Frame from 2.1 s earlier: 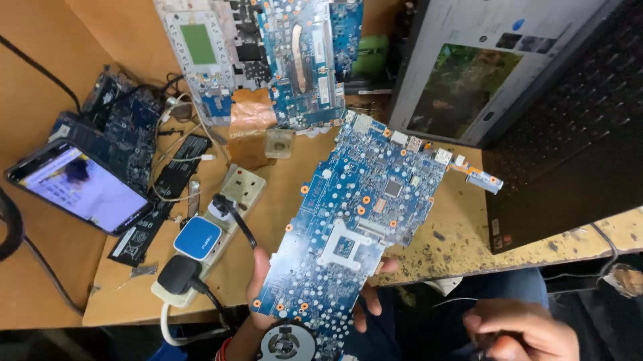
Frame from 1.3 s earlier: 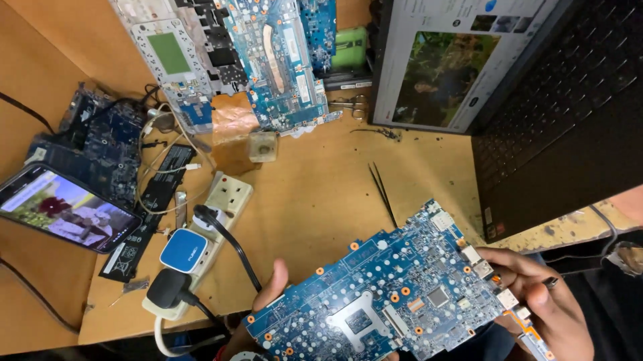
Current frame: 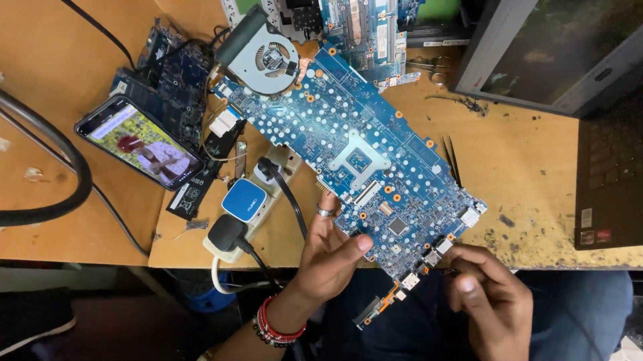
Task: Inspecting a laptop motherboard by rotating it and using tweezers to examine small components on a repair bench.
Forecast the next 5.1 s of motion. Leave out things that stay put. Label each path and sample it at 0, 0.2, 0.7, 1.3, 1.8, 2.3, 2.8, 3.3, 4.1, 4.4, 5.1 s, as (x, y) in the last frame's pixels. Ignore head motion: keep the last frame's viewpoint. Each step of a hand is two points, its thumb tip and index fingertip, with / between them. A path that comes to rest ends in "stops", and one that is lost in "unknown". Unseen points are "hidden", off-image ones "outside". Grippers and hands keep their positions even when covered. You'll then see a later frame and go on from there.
black USB-C charging cable: (451, 273) (433, 275) (404, 290) (403, 287) (392, 285) (388, 282) (387, 280) stops
left hand: (362, 246)/(341, 192) (357, 237)/(335, 179) (351, 231)/(330, 176) (355, 229)/(332, 179) (354, 224)/(333, 181) (353, 223)/(331, 181) stops
right hand: (462, 276)/(450, 252) (443, 281)/(426, 270) (411, 294)/(406, 300) (409, 290)/(406, 298) (396, 287)/(395, 301) (393, 285)/(391, 294) (391, 283)/(386, 288) stops

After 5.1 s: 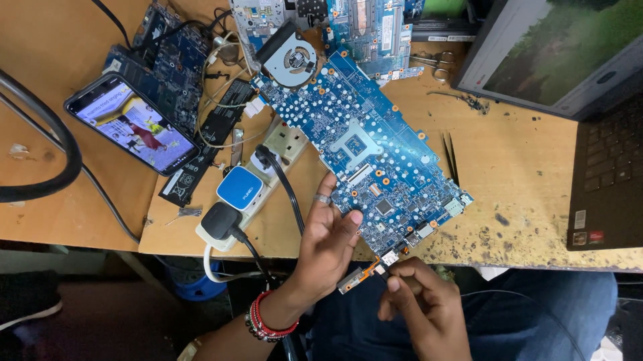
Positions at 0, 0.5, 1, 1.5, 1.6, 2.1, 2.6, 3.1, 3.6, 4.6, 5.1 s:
blue laptop motherboard with fan: (357, 147) (365, 153) (398, 158) (400, 154) (400, 153) (400, 155) (383, 150) (363, 146) (356, 144) (346, 147) (340, 146)
black USB-C charging cable: (387, 276) (396, 289) hidden hidden hidden hidden (398, 290) (396, 290) (395, 291) (398, 291) (405, 292)
left hand: (353, 216)/(332, 174) (362, 225)/(344, 182) (381, 245)/(369, 195) (382, 248)/(376, 197) (383, 247)/(376, 195) (383, 246)/(376, 196) (373, 236)/(362, 187) (361, 229)/(341, 184) (359, 229)/(340, 184) (352, 232)/(331, 186) (351, 229)/(320, 185)
right hand: (391, 277)/(384, 285) (440, 271)/(437, 261) (430, 308)/(398, 238) (419, 297)/(398, 237) (419, 296)/(397, 238) (422, 294)/(398, 240) (432, 297)/(406, 279) (421, 288)/(413, 288) (387, 302)/(387, 300) (383, 293)/(388, 308) (397, 288)/(394, 268)

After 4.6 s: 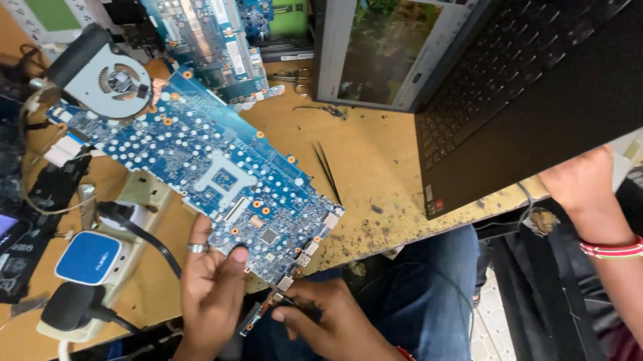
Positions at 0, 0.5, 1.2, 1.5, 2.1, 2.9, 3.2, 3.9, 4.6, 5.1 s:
blue laptop motherboard with fan: (213, 172) (206, 174) (209, 173) (217, 174) (225, 175) (201, 168) (205, 169) (205, 173) (217, 176) (215, 174)
black USB-C charging cable: (287, 301) (292, 300) (290, 304) (293, 308) (299, 313) (283, 296) stops
left hand: (239, 257)/(211, 216) (236, 254)/(196, 217) (241, 255)/(204, 216) (245, 256)/(210, 216) (249, 256)/(215, 217) (231, 248)/(200, 212) (231, 252)/(206, 211) (232, 251)/(211, 213) stops
right hand: (272, 309)/(283, 321) (282, 300)/(279, 280) (276, 302)/(283, 295) (280, 302)/(284, 299) (279, 302)/(295, 308) (272, 300)/(265, 302) (274, 295)/(268, 309) (277, 297)/(273, 310) stops

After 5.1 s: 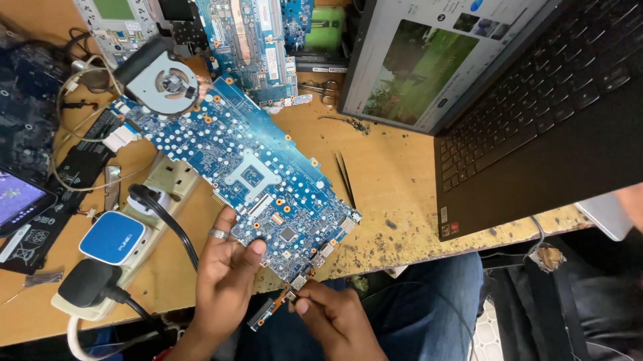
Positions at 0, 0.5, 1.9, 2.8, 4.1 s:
blue laptop motherboard with fan: (243, 170) (239, 169) (252, 173) (275, 167) (326, 167)
black USB-C charging cable: (297, 300) (297, 297) (306, 297) (344, 267) (391, 242)
left hand: (256, 248)/(234, 208) (254, 248)/(233, 209) (263, 248)/(245, 207) (268, 241)/(256, 197) (289, 264)/(294, 217)
right hand: (294, 297)/(289, 313) (295, 295)/(289, 312) (304, 298)/(304, 317) (348, 268)/(331, 273) (378, 241)/(377, 248)

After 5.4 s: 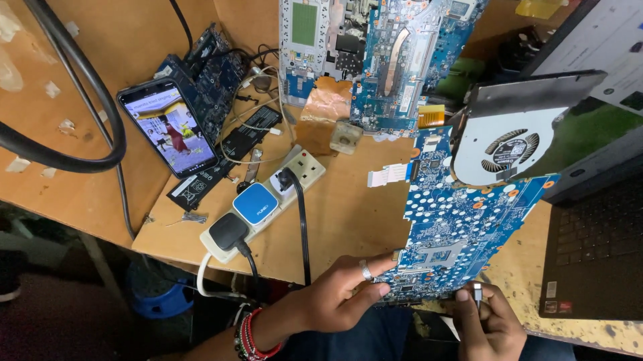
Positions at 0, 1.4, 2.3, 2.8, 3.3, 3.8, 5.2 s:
blue laptop motherboard with fan: (464, 211) (443, 209) (443, 215) (448, 211) (445, 204) (417, 200) (412, 194)
left hand: (384, 285)/(398, 255) (381, 282)/(393, 255) (382, 283)/(392, 254) (383, 282)/(394, 249) (385, 279)/(393, 245) (377, 267)/(379, 225) (376, 271)/(377, 227)

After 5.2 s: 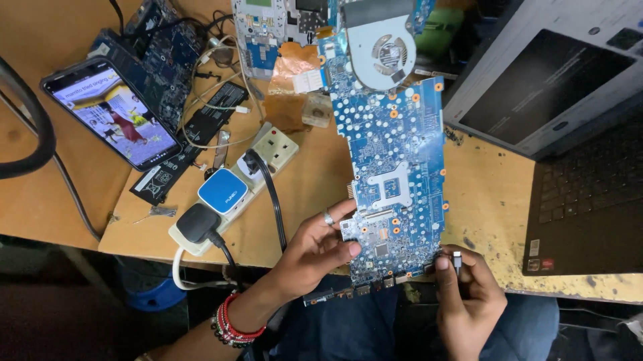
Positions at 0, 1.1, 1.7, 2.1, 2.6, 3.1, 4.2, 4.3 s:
blue laptop motherboard with fan: (390, 165) (406, 186) (407, 195) (384, 203) (387, 209) (397, 236) stops
black USB-C charging cable: (457, 262) (429, 271) (423, 280) (424, 296) (449, 286) (478, 275) (475, 271) (475, 269)
left hand: (356, 248)/(356, 202) (376, 320)/(394, 227) (375, 344)/(369, 194) (384, 300)/(367, 199) (376, 264)/(351, 195) (367, 235)/(356, 199) (362, 232)/(367, 197) (361, 230)/(367, 195)
right hand: (443, 259)/(442, 255) (400, 290)/(416, 234) (397, 300)/(404, 253) (392, 299)/(394, 262) (426, 279)/(413, 269) (461, 280)/(447, 260) (465, 270)/(448, 252) (465, 269)/(450, 260)

